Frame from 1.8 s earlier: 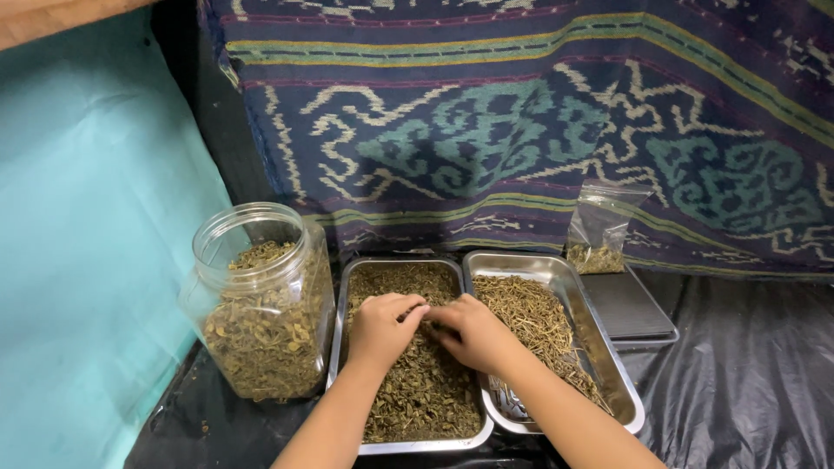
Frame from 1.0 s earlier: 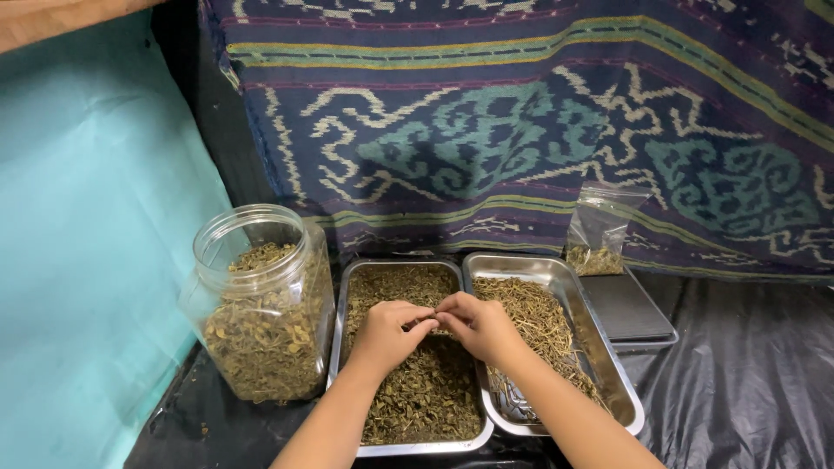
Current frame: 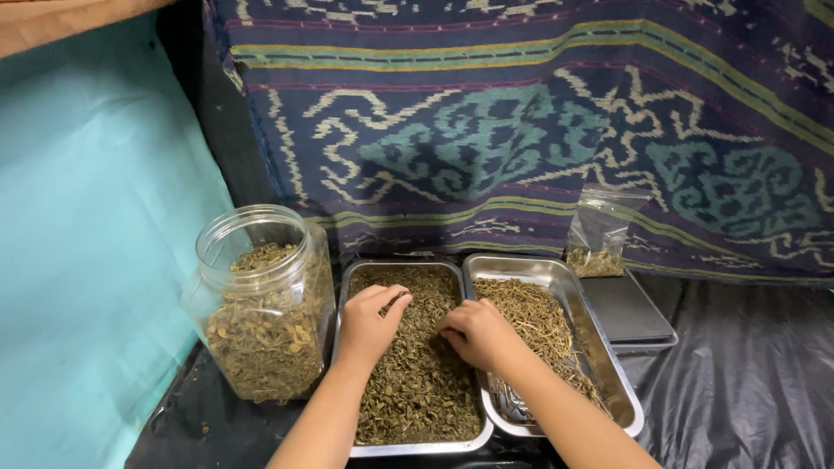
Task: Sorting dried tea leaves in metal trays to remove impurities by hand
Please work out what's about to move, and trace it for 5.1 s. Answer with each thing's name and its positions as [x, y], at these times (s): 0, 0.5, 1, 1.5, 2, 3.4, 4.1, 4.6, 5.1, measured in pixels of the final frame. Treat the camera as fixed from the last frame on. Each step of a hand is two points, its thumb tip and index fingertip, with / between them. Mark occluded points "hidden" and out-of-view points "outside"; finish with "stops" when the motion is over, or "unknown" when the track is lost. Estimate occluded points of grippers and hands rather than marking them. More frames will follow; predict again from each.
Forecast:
small dark dried tea sprig: [391, 304] [418, 320] [421, 327] [408, 312] hidden hidden hidden hidden hidden
left hand: [409, 300]/[407, 293] [426, 323]/[429, 314] [429, 327]/[433, 319] [420, 313]/[423, 306] [422, 295]/[421, 288] [382, 399]/[384, 309] [420, 336]/[440, 294] [389, 312]/[400, 296] [382, 307]/[395, 292]
right hand: [446, 336]/[445, 334] [445, 325]/[435, 306] [444, 328]/[434, 303] [449, 332]/[431, 311] [447, 346]/[452, 343] [463, 313]/[452, 304] [498, 340]/[495, 322] [485, 333]/[476, 309] [446, 320]/[432, 290]

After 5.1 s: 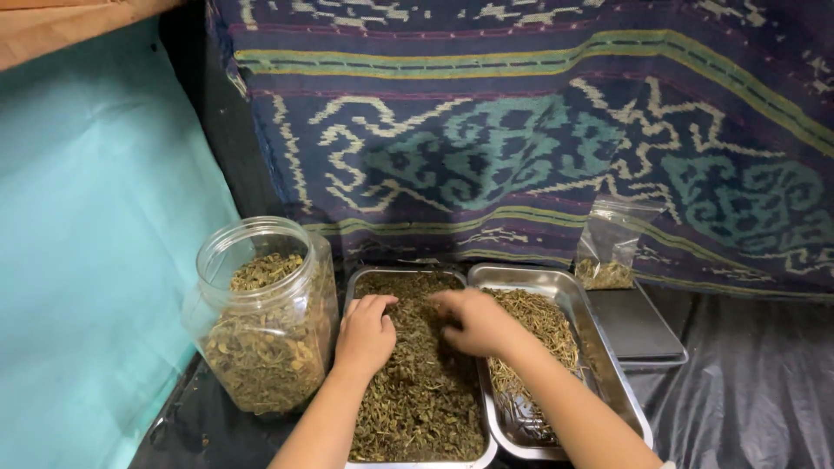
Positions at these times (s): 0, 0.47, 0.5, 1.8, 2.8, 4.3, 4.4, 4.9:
left hand: [382, 317]/[396, 302] [383, 319]/[402, 311] [383, 319]/[402, 311] [429, 329]/[428, 321] [424, 304]/[422, 307] [392, 337]/[396, 322] [397, 329]/[398, 322] [409, 310]/[411, 304]
right hand: [448, 333]/[434, 301] [434, 327]/[430, 314] [433, 330]/[427, 317] [438, 325]/[435, 322] [431, 347]/[431, 331] [445, 343]/[447, 339] stops

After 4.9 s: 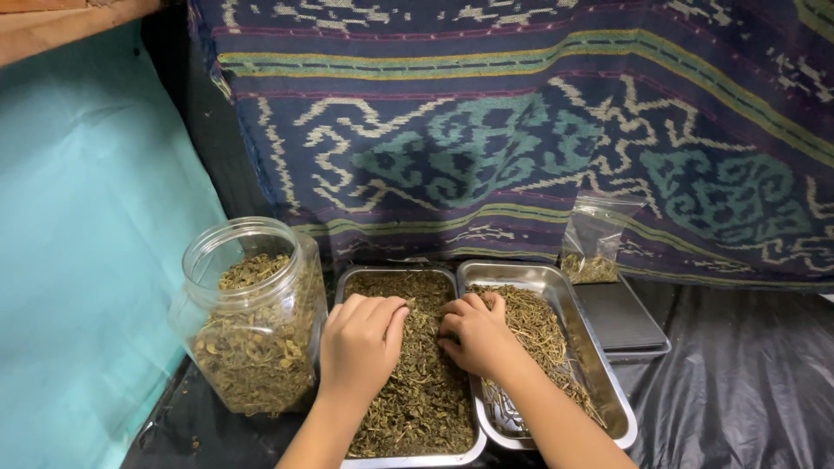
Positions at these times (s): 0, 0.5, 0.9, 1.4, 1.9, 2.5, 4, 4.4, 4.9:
dried tea leaf: [408, 302] [257, 245] hidden hidden hidden hidden hidden hidden hidden
left hand: [400, 308]/[402, 302] [248, 259]/[241, 256] [250, 257]/[240, 252] [306, 265]/[314, 250] [369, 348]/[375, 336] [393, 304]/[401, 295] [407, 333]/[406, 330] [405, 297]/[410, 293] [258, 239]/[253, 231]

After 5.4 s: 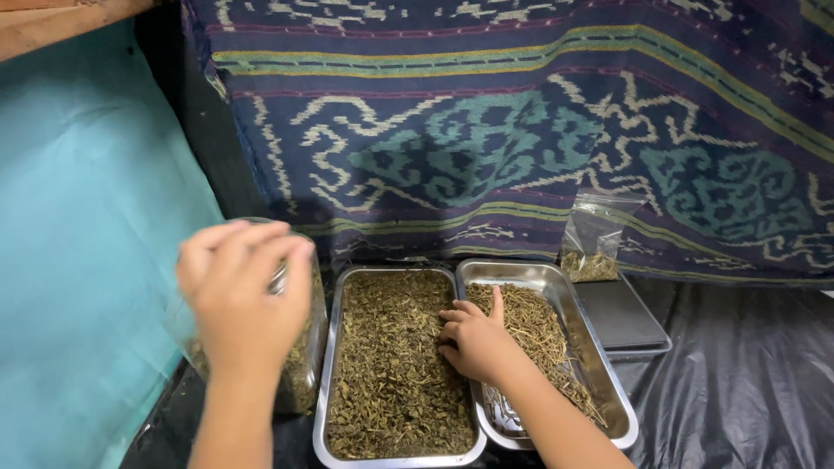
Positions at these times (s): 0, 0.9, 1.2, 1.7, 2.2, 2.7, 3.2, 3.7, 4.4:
dried tea leaf: hidden hidden [409, 311] [387, 270] hidden hidden hidden hidden hidden
left hand: [296, 244]/[298, 244] [395, 330]/[396, 328] [401, 312]/[406, 309] [375, 279]/[382, 268] [270, 245]/[266, 212] [381, 340]/[387, 323] [390, 329]/[385, 332] [385, 272]/[381, 279] [345, 256]/[357, 248]

